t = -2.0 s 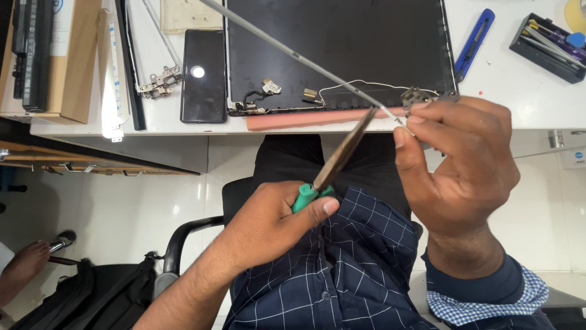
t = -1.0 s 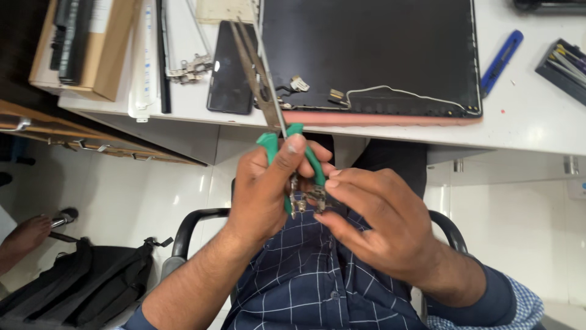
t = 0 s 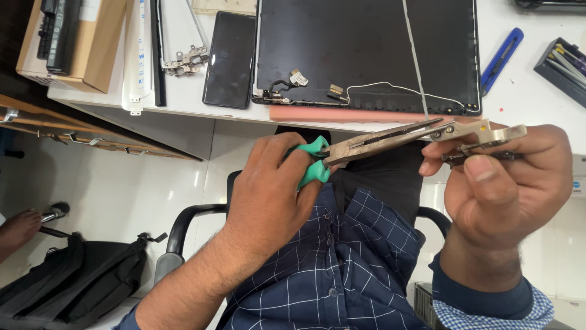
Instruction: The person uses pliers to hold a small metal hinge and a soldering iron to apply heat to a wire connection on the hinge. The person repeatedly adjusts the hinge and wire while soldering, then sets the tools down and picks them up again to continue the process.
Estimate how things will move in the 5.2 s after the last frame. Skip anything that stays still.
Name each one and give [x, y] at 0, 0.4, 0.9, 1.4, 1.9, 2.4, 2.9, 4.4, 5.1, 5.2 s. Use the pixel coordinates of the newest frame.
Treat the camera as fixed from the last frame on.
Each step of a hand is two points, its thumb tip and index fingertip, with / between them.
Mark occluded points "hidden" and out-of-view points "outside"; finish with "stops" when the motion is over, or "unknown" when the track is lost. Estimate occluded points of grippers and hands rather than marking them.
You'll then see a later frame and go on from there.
green-handled needle-nose pliers: [339, 153] [341, 153] [334, 155] [326, 155] [321, 152] [320, 148] [319, 147] [316, 140] [298, 133] [298, 136]
metal laptop hinge with long thin arm: [462, 133] [469, 134] [468, 138] [457, 141] [450, 134] [448, 130] [442, 129] [419, 113] [384, 118] [390, 119]
left hand: [317, 176]/[309, 161] [320, 178]/[311, 164] [316, 168]/[307, 158] [309, 158]/[294, 158] [301, 155]/[288, 154] [289, 155]/[287, 146] [277, 147]/[283, 133] [279, 163]/[282, 154] [268, 152]/[268, 143] [265, 158]/[269, 142]
right hand: [482, 155]/[493, 139] [493, 157]/[488, 133] [490, 159]/[478, 129] [479, 158]/[473, 142] [475, 151]/[476, 135] [472, 144]/[470, 127] [467, 142]/[474, 123] [436, 129]/[445, 123] [396, 129]/[402, 119] [401, 129]/[409, 120]

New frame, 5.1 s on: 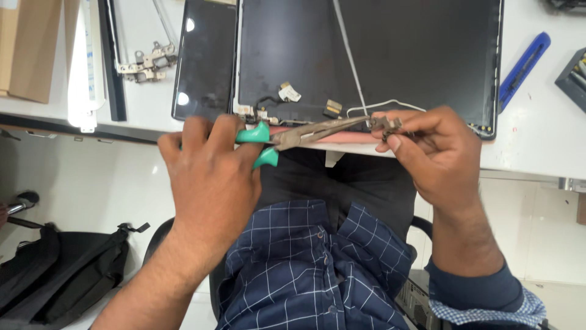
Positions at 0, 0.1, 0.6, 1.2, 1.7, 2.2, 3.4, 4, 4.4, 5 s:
green-handled needle-nose pliers: [287, 139] [287, 143] [308, 150] [311, 141] [314, 142] [314, 145] [305, 182] [297, 183] [288, 191] [279, 204]
metal laptop hinge with long thin arm: [383, 125] [390, 128] [434, 160] [433, 161] [436, 157] [436, 158] [400, 167] [382, 159] [384, 145] [384, 145]
left hand: [253, 160]/[253, 150] [251, 168]/[255, 150] [254, 152]/[264, 137] [266, 137]/[262, 130] [262, 143]/[263, 131] [269, 152]/[262, 148] [267, 208]/[265, 199] [265, 213]/[261, 205] [262, 219]/[258, 205] [257, 223]/[259, 194]
right hand: [395, 138]/[402, 128] [400, 139]/[411, 131] [432, 153]/[445, 146] [436, 150]/[451, 136] [437, 143]/[451, 131] [437, 142]/[446, 137] [414, 155]/[421, 142] outside [401, 20]/[401, 21] [474, 31]/[457, 27]

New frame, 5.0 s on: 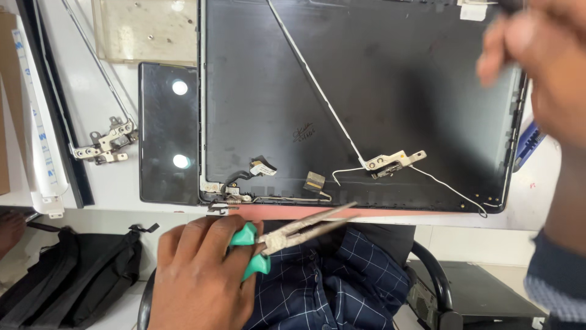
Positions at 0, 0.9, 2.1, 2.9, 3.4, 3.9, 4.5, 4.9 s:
green-handled needle-nose pliers: [275, 241] [308, 231] [309, 246] [277, 254] [306, 227] [302, 227] [306, 224] [307, 221]
metal laptop hinge with long thin arm: [389, 163] [385, 169] [391, 194] [429, 203] [400, 190] stops
black screwdriver with red cap: [509, 6] [418, 154] [426, 159] [525, 165] [465, 154] [459, 153] [455, 154] [452, 153]
left hand: [252, 263]/[253, 233] [317, 272]/[312, 273] [290, 287]/[304, 283] [256, 301]/[259, 276] [271, 276]/[280, 237] [269, 270]/[279, 234] [268, 256]/[276, 233] [267, 245]/[275, 231]
right hand: [499, 42]/[478, 36] [393, 192]/[419, 188] [417, 204]/[444, 185] [474, 214]/[544, 206] [434, 201]/[485, 189] [427, 199]/[476, 185] [430, 203]/[476, 187] [430, 202]/[474, 190]

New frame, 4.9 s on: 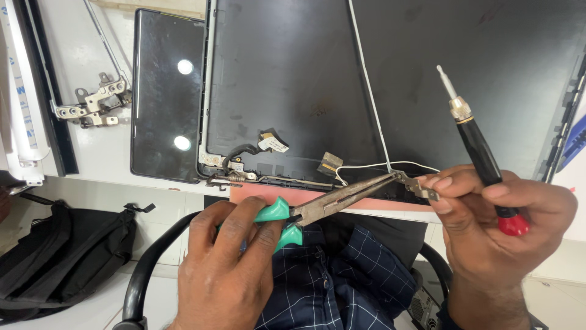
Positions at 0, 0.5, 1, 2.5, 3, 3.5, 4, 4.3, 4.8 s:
green-handled needle-nose pliers: [311, 212] [315, 213] [316, 212] [315, 208] [286, 216] [245, 232] [241, 238] stops
metal laptop hinge with long thin arm: [410, 183] [416, 183] [418, 181] [412, 187] [392, 205] [346, 232] [341, 238] stops
black screwdriver with red cap: [477, 148] [485, 147] [487, 145] [462, 150] [502, 179] [449, 226] [434, 216] [436, 215] [429, 215]
left hand: [267, 233]/[277, 219] [266, 236]/[281, 219] [269, 239]/[284, 217] [264, 250]/[272, 229] [238, 248]/[251, 224] [215, 253]/[228, 226] [216, 256]/[224, 229] stops
right hand: [446, 201]/[498, 191] [452, 196]/[502, 185] [454, 192]/[503, 182] [446, 201]/[492, 178] [549, 219]/[546, 183] [504, 235]/[486, 215] [484, 219]/[462, 201] [485, 218]/[464, 201] [470, 212]/[445, 202]

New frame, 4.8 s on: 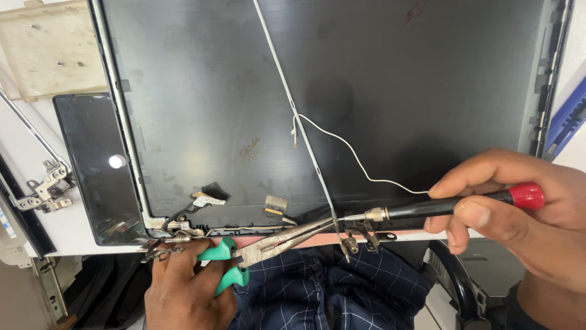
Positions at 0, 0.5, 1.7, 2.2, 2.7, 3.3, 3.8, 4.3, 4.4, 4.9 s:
green-handled needle-nose pliers: [251, 254] [255, 252] [264, 247] [267, 244] [267, 243] [278, 239] [282, 236] [280, 232] [280, 231] [280, 223]
metal laptop hinge with long thin arm: [350, 237] [354, 235] [358, 229] [361, 227] [362, 225] [370, 221] [372, 216] [371, 213] [371, 211] [374, 205]
black screwdriver with red cap: [432, 208] [432, 214] [434, 202] [435, 201] [438, 198] [445, 198] [447, 188] [441, 182] [443, 179] [474, 152]
left hand: [228, 276]/[230, 253] [232, 273]/[234, 247] [233, 271]/[241, 250] [237, 268]/[244, 246] [240, 264]/[246, 244] [245, 273]/[253, 245] [249, 267]/[258, 242] [250, 261]/[260, 233] [250, 260]/[260, 232] [258, 254]/[265, 222]
right hand: [475, 201]/[449, 191] [429, 223]/[412, 208] [421, 226]/[411, 192] [421, 218]/[419, 191] [427, 212]/[422, 189] [434, 214]/[430, 179] [434, 202]/[430, 179] [436, 196]/[428, 171] [436, 195]/[431, 168] [456, 171]/[462, 141]

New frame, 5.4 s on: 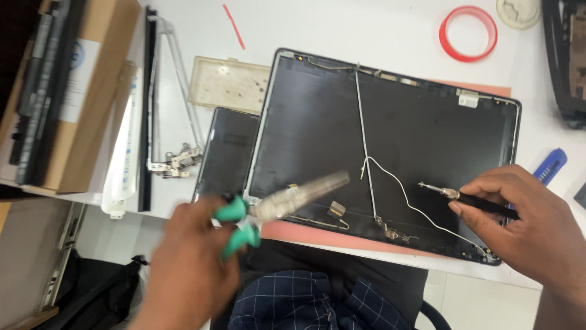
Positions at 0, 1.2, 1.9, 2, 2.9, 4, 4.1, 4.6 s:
green-handled needle-nose pliers: [267, 209] outside outside outside outside outside outside outside
metal laptop hinge with long thin arm: [390, 232] [390, 232] [390, 232] [390, 232] [390, 232] [389, 227] [390, 223] [447, 219]
black screwdriver with red cap: [476, 202] [477, 188] [460, 199] [458, 197] [475, 203] [411, 228] [418, 228] [489, 242]
left hand: [233, 247]/[239, 225] [260, 26]/[263, 17] [384, 148]/[375, 124] [404, 183]/[393, 154] [233, 78]/[228, 73] [258, 20]/[252, 4] [266, 21]/outside outside
right hand: [457, 211]/[467, 196] [456, 196]/[470, 184] [436, 204]/[448, 191] [431, 203]/[443, 188] [455, 208]/[470, 194] [389, 225]/[388, 211] [391, 222]/[390, 210] [454, 222]/[459, 211]

